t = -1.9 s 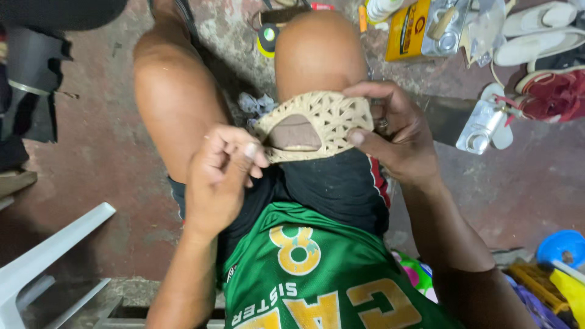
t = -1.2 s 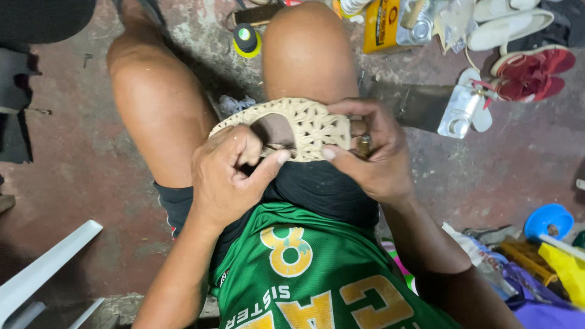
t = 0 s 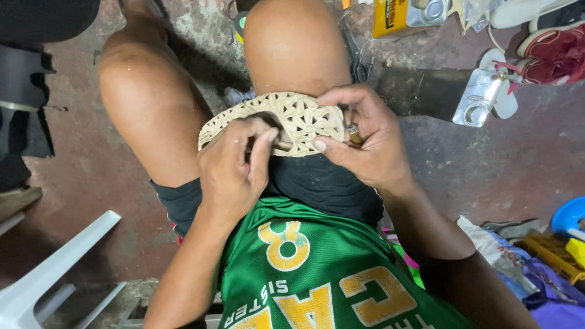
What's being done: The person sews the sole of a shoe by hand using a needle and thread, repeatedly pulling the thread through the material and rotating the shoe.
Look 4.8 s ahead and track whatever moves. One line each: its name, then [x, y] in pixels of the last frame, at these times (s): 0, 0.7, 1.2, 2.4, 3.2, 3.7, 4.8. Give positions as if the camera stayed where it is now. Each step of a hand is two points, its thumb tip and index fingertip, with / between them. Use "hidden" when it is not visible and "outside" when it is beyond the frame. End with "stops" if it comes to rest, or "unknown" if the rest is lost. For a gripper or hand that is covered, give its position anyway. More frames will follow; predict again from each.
beige cut-out flat shoe with black sole: [277, 122] [277, 125] [277, 121] [273, 127] [274, 121] [279, 124] [267, 142]
wooden-handled sewing awl: [354, 133] [353, 133] [350, 136] hidden [329, 119] [336, 120] [354, 98]
left hand: [270, 130]/[260, 129] [272, 124]/[262, 120] [277, 139]/[269, 142] [280, 131]/[279, 137] [239, 140]/[246, 141] [279, 139]/[270, 138] [251, 161]/[261, 142]
right hand: [315, 141]/[322, 98] [320, 145]/[327, 102] [314, 152]/[319, 92] [345, 156]/[313, 87] [291, 143]/[282, 100] [308, 159]/[302, 111] [339, 115]/[333, 140]

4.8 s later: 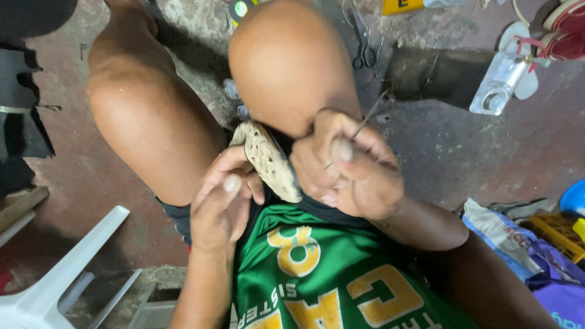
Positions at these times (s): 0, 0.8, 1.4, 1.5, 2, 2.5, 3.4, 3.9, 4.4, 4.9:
beige cut-out flat shoe with black sole: [268, 161] [237, 161] [235, 163] [235, 161] [230, 155] [241, 164] [240, 161] [242, 150] [237, 141] [240, 138]
wooden-handled sewing awl: [363, 123] hidden hidden hidden hidden hidden [297, 191] [281, 174] [309, 169] hidden
black sewing thread: [331, 164] [323, 172] [315, 179] [316, 178] [329, 164] [313, 150] [316, 142] [326, 136] [327, 133] [337, 132]
left hand: [251, 180]/[261, 157] [194, 212]/[245, 132] [194, 219]/[243, 145] [198, 218]/[246, 145] [217, 208]/[243, 139] [235, 202]/[254, 172] [245, 195]/[256, 166] [259, 171]/[261, 152] [299, 176]/[293, 161] [304, 168]/[295, 155]
right hand: [346, 144]/[339, 166] [367, 164]/[350, 146] [241, 233]/[207, 233] [245, 231]/[210, 230] [263, 213]/[231, 208] [270, 201]/[247, 201] [275, 199]/[262, 195] [295, 173]/[282, 168] [335, 176]/[315, 165] [339, 173]/[314, 155]

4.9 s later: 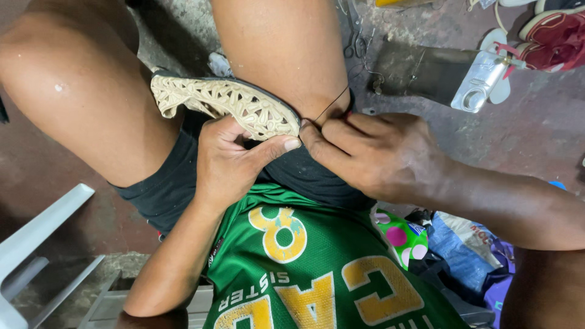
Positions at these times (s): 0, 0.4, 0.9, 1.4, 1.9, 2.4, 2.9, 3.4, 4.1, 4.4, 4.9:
beige cut-out flat shoe with black sole: [227, 104] [226, 101] [223, 102] [222, 99] [240, 111] [252, 109] [252, 109] [252, 109] [247, 104] [247, 105] [245, 111]
wooden-handled sewing awl: hidden hidden hidden hidden [357, 132] [356, 122] [352, 118] [382, 124] [336, 129] [332, 132] [326, 134]
black sewing thread: [333, 102] [338, 98] [338, 96] [339, 91] [228, 127] [122, 162] [254, 129] [235, 152] hidden hidden hidden
left hand: [295, 142]/[287, 127] [294, 139]/[286, 126] [295, 136]/[286, 122] [293, 134]/[282, 122] [228, 137]/[233, 130] [70, 177]/[54, 168] [246, 140]/[244, 133] [180, 147]/[196, 148] [273, 126]/[270, 141] [271, 131]/[275, 139] [280, 138]/[284, 139]
right hand: [332, 148]/[307, 127] [327, 141]/[309, 126] [320, 139]/[310, 127] [314, 134]/[315, 127] [327, 130]/[324, 125] [330, 117]/[319, 110] [337, 119]/[328, 116] [352, 129]/[341, 117] [367, 141]/[344, 122] [354, 143]/[337, 125] [356, 148]/[333, 134]

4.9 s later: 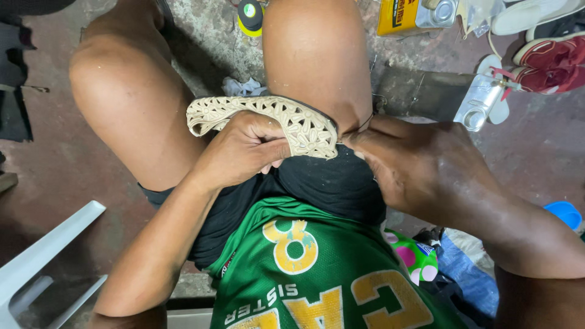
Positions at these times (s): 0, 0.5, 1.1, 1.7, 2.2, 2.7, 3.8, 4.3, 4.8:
wooden-handled sewing awl: [343, 143] [334, 143] hidden hidden hidden hidden [344, 140] [339, 141] [357, 141]
left hand: [297, 147]/[300, 148] [295, 144]/[297, 147] [287, 145]/[278, 151] [286, 150]/[282, 155] [284, 153]/[284, 159] [246, 162]/[247, 140] [292, 142]/[298, 141] [291, 144]/[299, 137] [291, 149]/[292, 145]
right hand: [371, 155]/[350, 142] [350, 155]/[341, 139] [343, 151]/[345, 137] [344, 154]/[348, 140] [337, 149]/[353, 142] [353, 146]/[356, 139] [377, 156]/[357, 135] [360, 153]/[346, 138] [342, 153]/[347, 144]

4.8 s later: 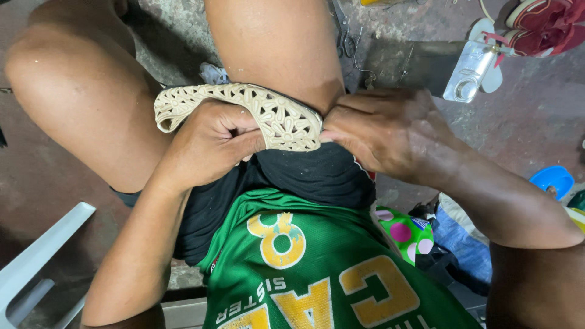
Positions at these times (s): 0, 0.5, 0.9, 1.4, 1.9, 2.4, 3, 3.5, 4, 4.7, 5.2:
beige cut-out flat shoe with black sole: [240, 111] [247, 112] [247, 133] [247, 133] [247, 133] [247, 133] [247, 133] [247, 133] [251, 130] [254, 126] [245, 132]
wooden-handled sewing awl: [340, 126] [357, 124] [358, 131] [360, 141] [361, 153] [383, 131] [371, 157] [360, 181] [350, 143] [350, 130] [348, 125]
black sewing thread: hidden hidden hidden hidden [313, 180] [332, 193] [325, 194] [350, 177] [249, 172] [159, 169] [163, 168]
left hand: [271, 139]/[273, 135] [268, 140]/[272, 136] [251, 154]/[231, 134] [326, 169]/[326, 159] [300, 191]/[317, 151] [339, 204]/[341, 121] [344, 200]/[339, 115] [301, 187]/[292, 163] [251, 157]/[244, 142] [122, 165]/[111, 214] [142, 162]/[136, 161]
right hand: [325, 140]/[330, 130] [336, 142]/[381, 126] [368, 127]/[408, 124] [337, 177]/[361, 157] [330, 170]/[331, 164] [360, 115]/[360, 119] [458, 95]/[440, 75] [348, 193]/[335, 138] [314, 167]/[315, 106] [313, 146]/[312, 104] [315, 143]/[313, 96]

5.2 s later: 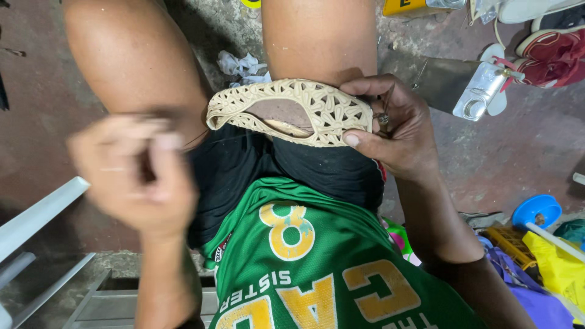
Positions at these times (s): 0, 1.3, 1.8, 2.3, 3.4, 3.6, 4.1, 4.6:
beige cut-out flat shoe with black sole: [290, 112] [299, 114] [292, 118] [296, 121] [258, 130] [241, 136] [232, 146] [233, 137]
wooden-handled sewing awl: [384, 122] [363, 136] [395, 137] [442, 91] [364, 142] [388, 134] [300, 208] [307, 205]
left hand: [177, 131]/[171, 128] [296, 128]/[281, 138] [274, 141]/[274, 128] [299, 141]/[278, 140] [237, 170]/[266, 116] [214, 174]/[259, 108] [208, 188]/[261, 120] [224, 182]/[261, 122]
right hand: [348, 135]/[352, 89] [316, 167]/[345, 94] [350, 156]/[367, 149] [428, 122]/[408, 140] [389, 109]/[345, 99] [369, 137]/[358, 113] [265, 192]/[242, 183] [275, 188]/[245, 175]

